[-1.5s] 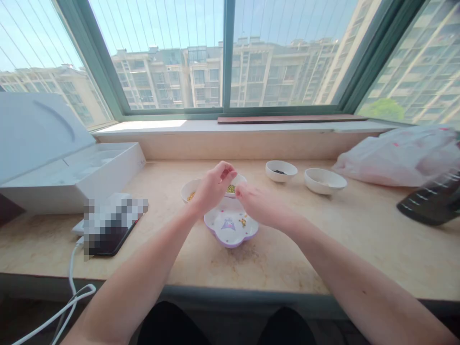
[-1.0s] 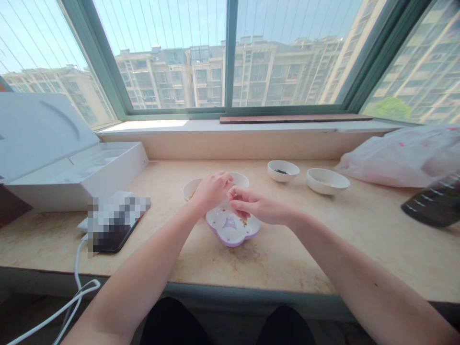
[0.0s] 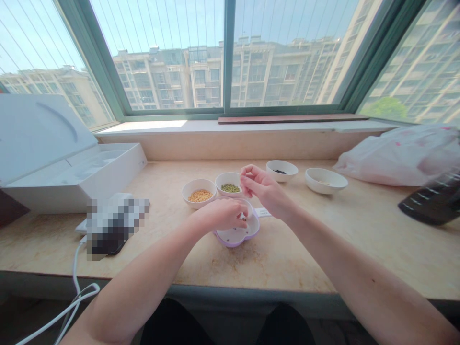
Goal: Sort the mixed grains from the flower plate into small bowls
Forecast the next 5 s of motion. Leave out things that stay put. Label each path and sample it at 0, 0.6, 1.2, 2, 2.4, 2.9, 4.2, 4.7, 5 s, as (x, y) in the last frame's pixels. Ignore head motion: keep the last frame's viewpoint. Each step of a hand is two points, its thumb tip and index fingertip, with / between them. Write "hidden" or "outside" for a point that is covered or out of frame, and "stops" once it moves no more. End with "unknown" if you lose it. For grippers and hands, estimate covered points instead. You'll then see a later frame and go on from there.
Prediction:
green mung bean: hidden hidden hidden hidden (228, 176) (220, 171) hidden hidden hidden
green mung bean: hidden hidden hidden hidden hidden hidden (235, 196) (250, 191) (253, 192)
left hand: (245, 226)/(246, 222) (242, 224)/(236, 228) (243, 227)/(244, 224) (245, 213)/(240, 217) (236, 181)/(225, 185) (228, 171)/(220, 180) (235, 200)/(233, 208) (237, 227)/(234, 226) unknown
right hand: (239, 178)/(244, 180) (243, 181)/(240, 181) (239, 186)/(238, 186) (239, 185)/(238, 186) (241, 203)/(245, 209) unknown

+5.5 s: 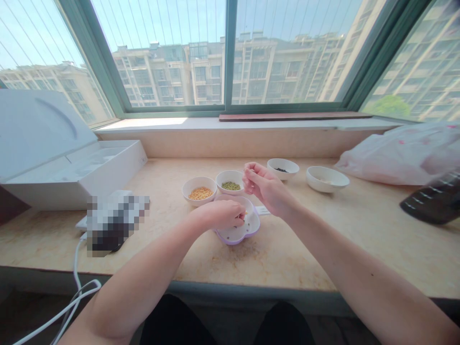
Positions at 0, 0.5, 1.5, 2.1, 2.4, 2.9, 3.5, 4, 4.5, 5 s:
green mung bean: hidden hidden hidden (223, 187) (221, 186) (230, 185) (232, 169) hidden hidden hidden
green mung bean: hidden hidden hidden hidden hidden hidden hidden (239, 184) (249, 191) hidden
left hand: (240, 221)/(235, 225) (236, 220)/(233, 223) (240, 215)/(238, 219) (232, 190)/(223, 191) (228, 188)/(221, 190) (235, 189)/(228, 193) (237, 172)/(231, 179) (226, 182)/(229, 183) (241, 207)/(237, 209) (240, 217)/(242, 220)
right hand: (242, 169)/(246, 174) (244, 179)/(242, 179) (242, 182)/(240, 184) (238, 213)/(242, 219) (245, 219)/(247, 227) (244, 220)/(245, 224) (238, 211)/(245, 219) (236, 188)/(240, 194) (246, 195)/(249, 198) (238, 176)/(238, 179)

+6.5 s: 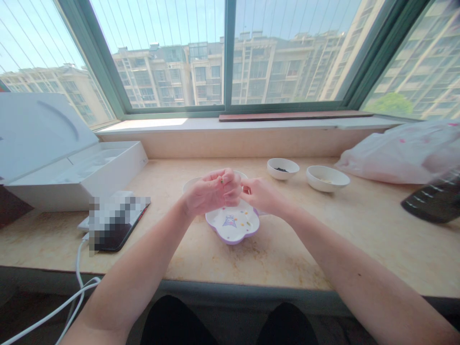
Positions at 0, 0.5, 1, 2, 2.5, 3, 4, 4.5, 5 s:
left hand: (226, 182)/(219, 186) (228, 167)/(226, 171) (227, 176)/(228, 175) (236, 188)/(239, 193) (245, 215)/(243, 218) (249, 224)/(248, 227) (239, 170)/(229, 180) (237, 174)/(233, 181) (229, 178)/(228, 183)

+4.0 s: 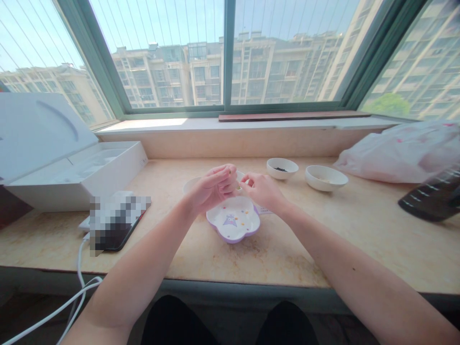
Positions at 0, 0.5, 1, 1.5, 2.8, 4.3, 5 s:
left hand: (239, 170)/(229, 180) (237, 174)/(232, 180) (228, 178)/(227, 183) (231, 179)/(230, 184) (239, 207)/(238, 211) (249, 212)/(238, 213) (216, 181)/(211, 185)
right hand: (241, 184)/(241, 188) (242, 199)/(250, 202) (244, 213)/(239, 209) (249, 198)/(248, 202) (240, 187)/(241, 196) (241, 202)/(243, 207) (248, 227)/(250, 230)

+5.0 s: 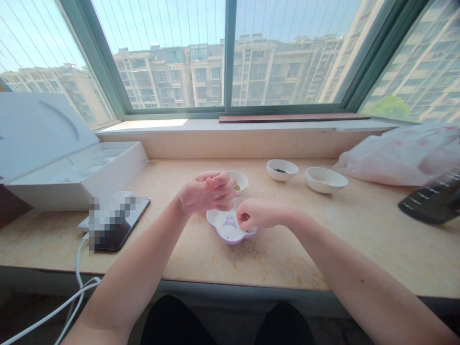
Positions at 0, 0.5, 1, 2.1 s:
yellow grain kernel: (211, 183) (219, 159) hidden hidden
left hand: (215, 182)/(211, 186) (230, 160)/(222, 167) (224, 171)/(221, 174) (238, 172)/(239, 173)

